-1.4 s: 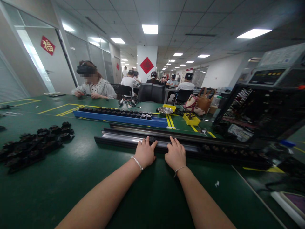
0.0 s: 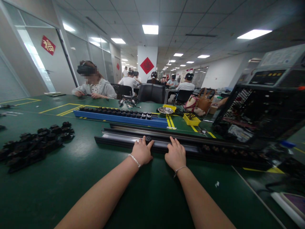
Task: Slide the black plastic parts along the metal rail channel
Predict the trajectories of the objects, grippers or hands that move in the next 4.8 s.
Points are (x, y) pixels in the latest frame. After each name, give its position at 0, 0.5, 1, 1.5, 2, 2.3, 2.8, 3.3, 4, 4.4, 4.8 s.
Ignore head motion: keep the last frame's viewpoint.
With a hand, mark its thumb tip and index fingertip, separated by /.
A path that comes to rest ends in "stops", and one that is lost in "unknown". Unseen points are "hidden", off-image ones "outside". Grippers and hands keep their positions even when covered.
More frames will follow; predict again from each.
black plastic socket module: (149, 139) (148, 139) (146, 139) (145, 138) (142, 138) (141, 138) (139, 137) (134, 136) (132, 137) (130, 136) (128, 136)

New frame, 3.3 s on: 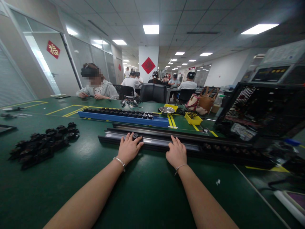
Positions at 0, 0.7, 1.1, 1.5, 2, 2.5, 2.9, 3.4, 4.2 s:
black plastic socket module: (136, 135) (133, 136) (132, 135) (130, 135) (128, 135) (125, 135) (123, 134) (119, 133) (114, 133)
left hand: (143, 143)/(141, 137) (141, 142)/(139, 136) (139, 141)/(138, 136) (137, 139)/(136, 135) (134, 138)/(133, 135) (131, 137)/(130, 135) (129, 136)/(128, 136) (124, 135)/(123, 135) (119, 134)/(119, 134)

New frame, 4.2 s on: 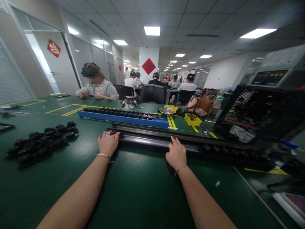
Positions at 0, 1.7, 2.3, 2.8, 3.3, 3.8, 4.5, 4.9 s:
black plastic socket module: (113, 133) (106, 131) (102, 131) (99, 131) (72, 131) (73, 134) (78, 133) (78, 133)
left hand: (119, 134)/(119, 134) (110, 132)/(111, 133) unknown
right hand: (170, 153)/(168, 149) (170, 152)/(168, 149) (170, 153)/(168, 149) (170, 152)/(168, 149) (170, 152)/(168, 149) (170, 152)/(168, 149) (174, 149)/(169, 147) (194, 146)/(195, 141)

